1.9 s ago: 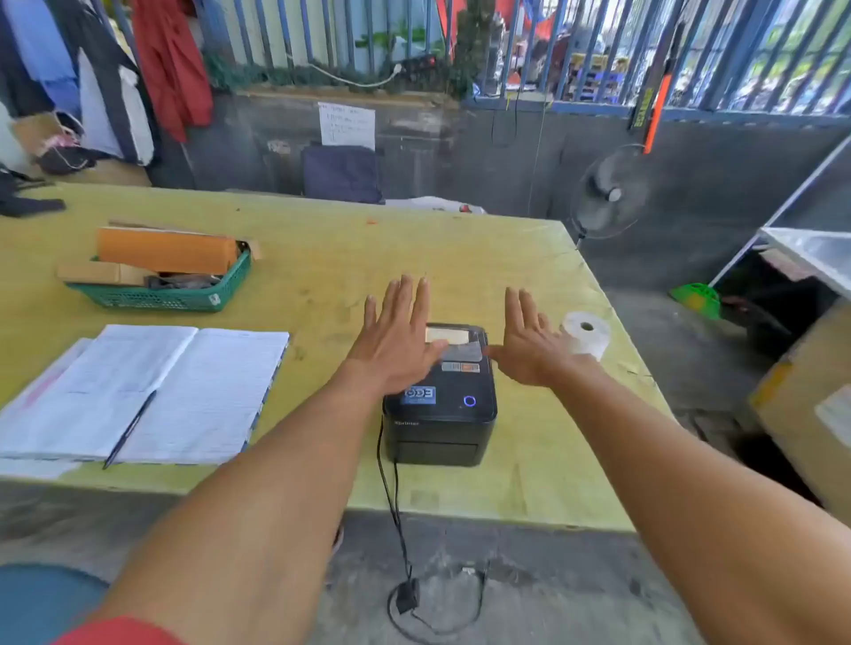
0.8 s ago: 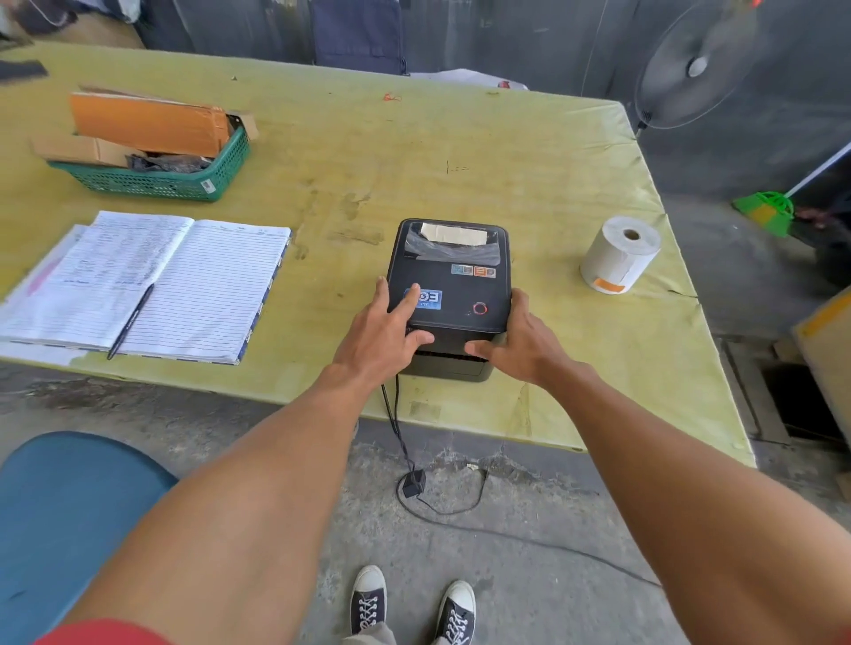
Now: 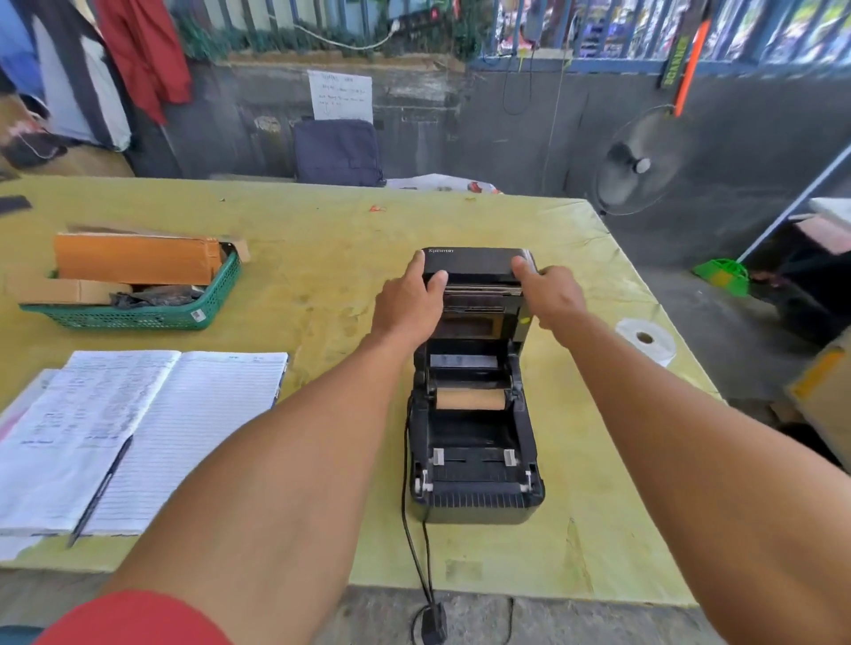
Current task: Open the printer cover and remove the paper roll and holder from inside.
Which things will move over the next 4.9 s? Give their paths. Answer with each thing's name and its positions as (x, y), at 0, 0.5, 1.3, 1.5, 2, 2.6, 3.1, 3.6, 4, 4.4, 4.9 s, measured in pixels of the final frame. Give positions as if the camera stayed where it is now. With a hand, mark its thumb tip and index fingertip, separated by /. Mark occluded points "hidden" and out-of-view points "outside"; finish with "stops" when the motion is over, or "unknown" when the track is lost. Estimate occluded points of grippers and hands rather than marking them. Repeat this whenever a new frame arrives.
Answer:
empty brown cardboard core: (469, 399) (469, 399) (484, 377) (536, 380) (653, 482) (636, 481) (613, 479) (613, 473) (640, 449) (629, 505) (627, 505)
black roll holder spindle: hidden hidden hidden hidden (689, 481) (693, 472) (709, 527) (657, 521) stops
flat black holder end plate: (429, 396) (429, 396) (446, 383) (488, 384) (603, 479) (590, 488) (570, 481) (568, 479) (599, 474) (586, 510) (580, 514)
flat black holder end plate: (509, 396) (509, 396) (525, 374) (568, 373) (705, 488) (712, 500) (718, 510) (709, 507) stops
left hand: (438, 269)/(415, 249) (401, 317)/(402, 305) (449, 366)/(448, 385) (512, 372)/(503, 372) (632, 470)/(611, 469) (615, 474)/(597, 475) (583, 465)/(584, 470) (579, 462)/(581, 469) (602, 456)/(613, 459) (591, 505)/(587, 502) (578, 511)/(565, 496)
right hand: (517, 256)/(527, 288) (564, 328)/(558, 339) (515, 352)/(514, 357) (559, 357)/(553, 372) (698, 466)/(689, 482) (664, 464)/(664, 488) (708, 451)/(694, 460) (654, 435)/(645, 465) (647, 421)/(640, 437) (610, 482)/(630, 483) (614, 482)/(626, 474)

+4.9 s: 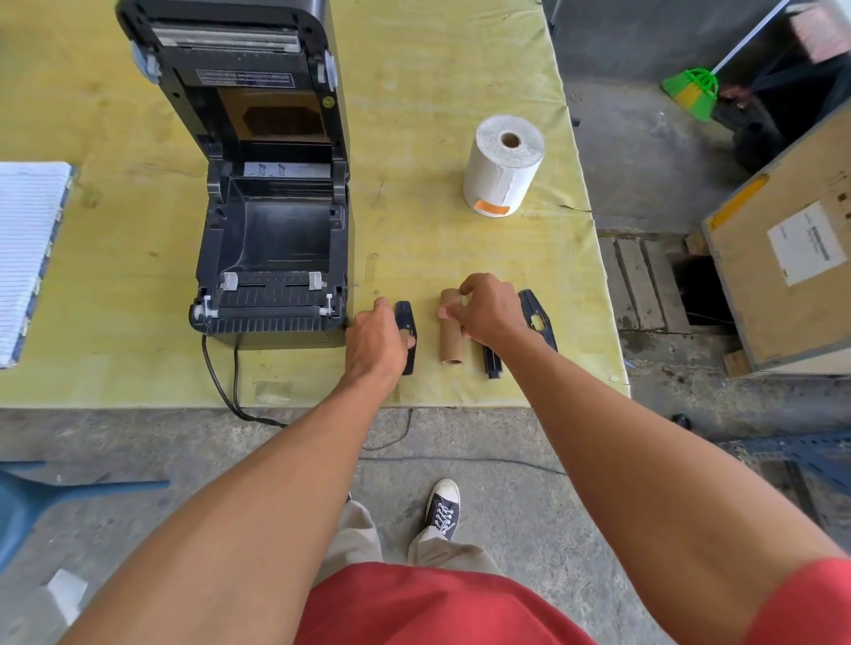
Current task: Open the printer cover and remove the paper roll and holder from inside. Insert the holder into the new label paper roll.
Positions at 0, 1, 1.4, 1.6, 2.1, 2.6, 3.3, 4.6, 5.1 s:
white label paper roll: (504, 165) (504, 165) (512, 162) (513, 161) (480, 138) (466, 178) (455, 158) (463, 175) (458, 199)
small orange tape strip: (492, 206) (492, 206) (495, 204) (497, 203) (508, 111) hidden hidden hidden (510, 218)
left hand: (403, 334)/(391, 320) (472, 170)/(482, 157) (496, 180)/(504, 144) (502, 181)/(503, 146) (477, 103)/(455, 132) (457, 146)/(446, 162) (446, 133)/(434, 147) (445, 137)/(439, 157) (431, 163)/(435, 185)
right hand: (443, 305)/(462, 298) (510, 244)/(522, 257) (520, 216)/(523, 222) (525, 212)/(522, 217) (501, 148)/(525, 106) (533, 93)/(531, 108) (502, 208)/(514, 213) (491, 144)/(482, 182) (536, 174)/(513, 212)

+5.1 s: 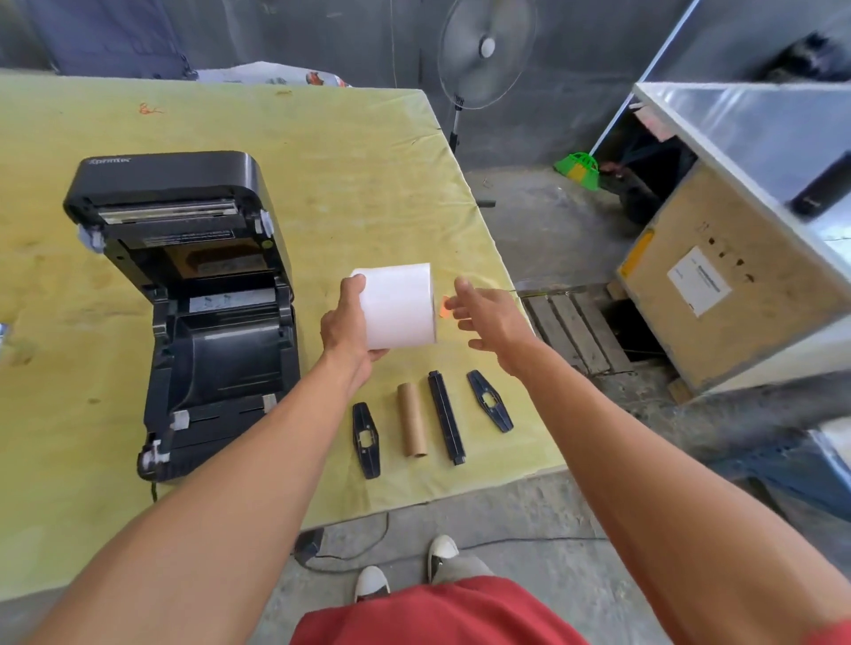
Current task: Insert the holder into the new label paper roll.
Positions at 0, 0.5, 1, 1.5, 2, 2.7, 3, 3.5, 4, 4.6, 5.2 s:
black roll holder spindle: (445, 416) (446, 417) (468, 285) (448, 268) (445, 259) (437, 279) (445, 287) (431, 297) (434, 300) hidden hidden
flat black holder end plate: (489, 400) (489, 400) (489, 400) (489, 400) (489, 400) (489, 400) (489, 400) (478, 393) (441, 302) (442, 311) (457, 267)
white label paper roll: (395, 306) (392, 323) (365, 296) (360, 277) (364, 277) (399, 288) (408, 298) (392, 306) (396, 306) (404, 301) (415, 296)
left hand: (366, 280)/(373, 296) (361, 299)/(361, 313) (330, 269)/(334, 285) (326, 242)/(335, 265) (328, 251)/(341, 269) (369, 260)/(379, 277) (380, 277)/(387, 288) (364, 280)/(369, 294) (370, 273)/(372, 292) (373, 265)/(375, 289) (389, 261)/(381, 285)
right hand: (457, 278)/(445, 310) (434, 397)/(452, 380) (483, 269)/(494, 272) (467, 259)/(484, 260) (470, 244)/(489, 245) (448, 274)/(436, 290) (473, 306)/(469, 324) (469, 388)/(483, 381) (449, 300)/(442, 311) (428, 267)/(438, 299) (419, 257)/(424, 289)

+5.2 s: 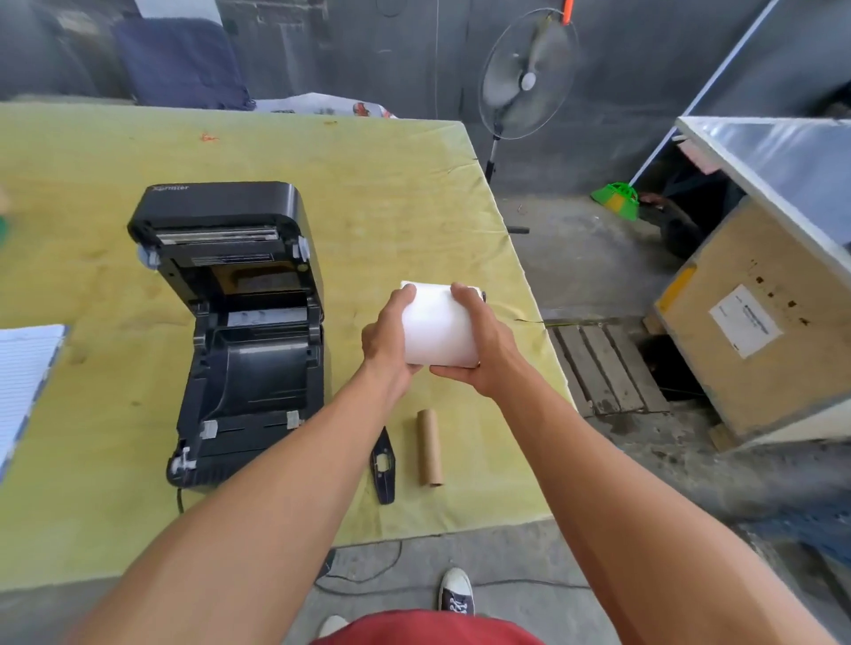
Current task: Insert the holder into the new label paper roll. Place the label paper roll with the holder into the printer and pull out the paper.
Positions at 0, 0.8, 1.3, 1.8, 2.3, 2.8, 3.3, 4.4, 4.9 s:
black roll holder spindle: hidden (402, 333) (397, 333) (379, 317) hidden hidden hidden hidden hidden
flat black holder end plate: (383, 464) (385, 470) (375, 340) (370, 313) (361, 310) (356, 293) (377, 303) hidden hidden
flat black holder end plate: (483, 298) (488, 303) (486, 305) (471, 290) (454, 290) (448, 282) (466, 287) hidden hidden
white label paper roll: (440, 324) (448, 331) (445, 332) (426, 317) (407, 315) (403, 300) (424, 308) (217, 356) (227, 334)
left hand: (416, 290)/(408, 311) (407, 453)/(368, 429) (372, 317)/(379, 345) (364, 318)/(381, 306) (364, 301)/(382, 306) (385, 289)/(388, 302) (404, 299)/(404, 313) (189, 348)/(198, 342) (206, 331)/(211, 321)
right hand: (446, 287)/(449, 317) (457, 303)/(457, 326) (455, 302)/(459, 327) (436, 287)/(443, 314) (419, 285)/(427, 311) (422, 295)/(436, 301) (449, 296)/(454, 299) (223, 349)/(268, 339) (243, 324)/(251, 338)

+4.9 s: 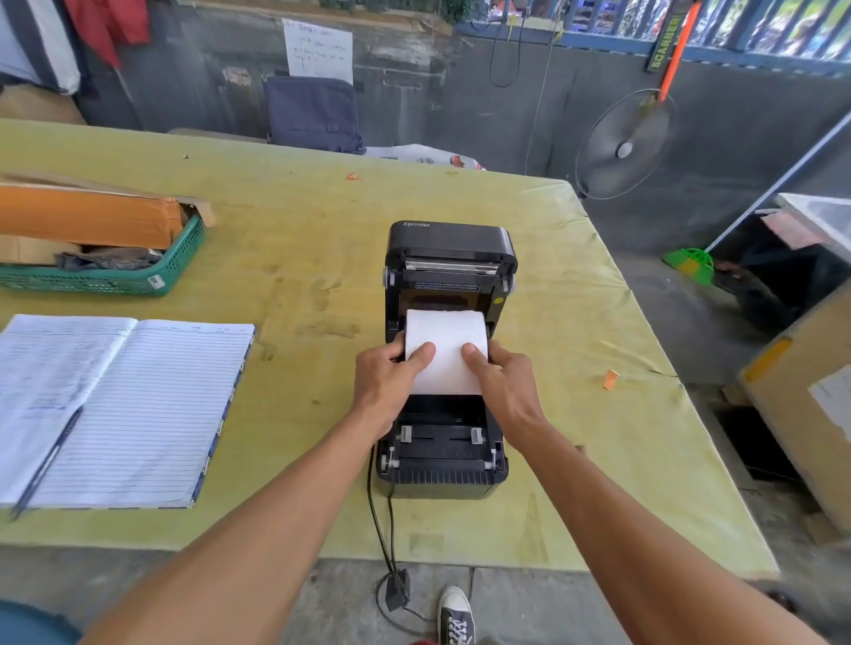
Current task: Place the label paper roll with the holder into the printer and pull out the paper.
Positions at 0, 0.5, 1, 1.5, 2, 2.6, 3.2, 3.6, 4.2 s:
white label paper roll: (445, 351) (443, 360) (444, 370) (444, 375) (445, 378) (445, 371) (443, 375) (442, 379) (445, 383)
left hand: (431, 347)/(425, 338) (430, 357)/(417, 346) (434, 369)/(421, 368) (437, 390)/(406, 322) (429, 374)/(434, 342) (411, 413)/(425, 408) (390, 427)/(410, 431) (426, 434)/(418, 445) (416, 452)/(422, 460)
right hand: (468, 345)/(464, 358) (464, 353)/(470, 384) (464, 365)/(471, 393) (453, 380)/(479, 327) (451, 393)/(460, 349) (469, 429)/(468, 429) (466, 440)/(459, 438) (475, 453)/(468, 450) (485, 459)/(464, 460)

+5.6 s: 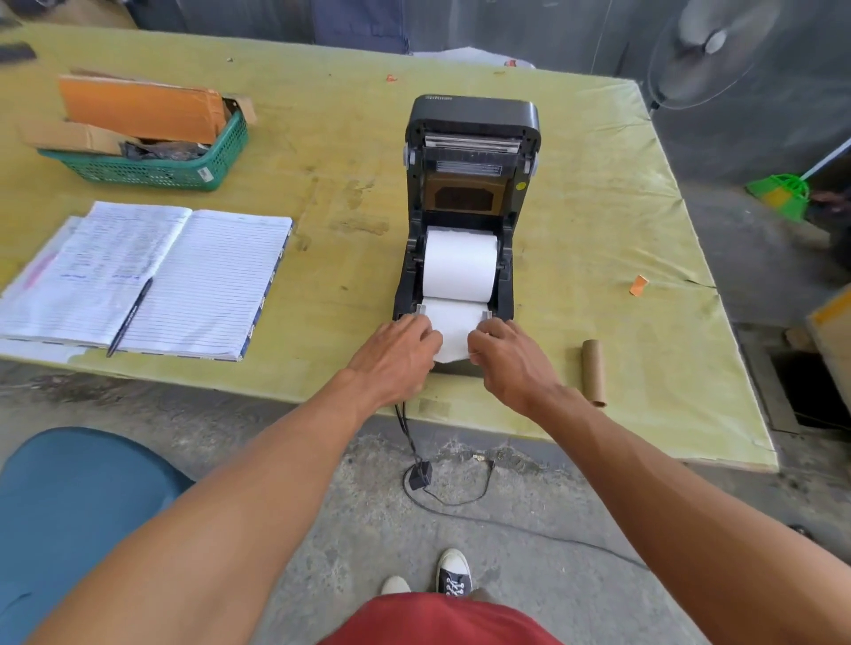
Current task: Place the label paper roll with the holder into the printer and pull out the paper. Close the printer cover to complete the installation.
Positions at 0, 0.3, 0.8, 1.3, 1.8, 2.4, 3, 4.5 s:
black label printer's hinged cover: (471, 156) (471, 156) (471, 156) (471, 156) (471, 156) (471, 156) (473, 151) (458, 270)
left hand: (423, 359)/(431, 342) (425, 358)/(441, 328) (413, 359)/(443, 326) (428, 372)/(439, 332) (427, 351)/(431, 338) (451, 252)/(437, 262) (425, 106)/(416, 160) (407, 317)/(378, 316)
right hand: (482, 351)/(477, 353) (486, 362)/(478, 367) (478, 368)/(471, 332) (475, 381)/(469, 346) (476, 362)/(469, 332) (501, 274)/(496, 283) (528, 111)/(517, 161) (505, 325)/(521, 344)

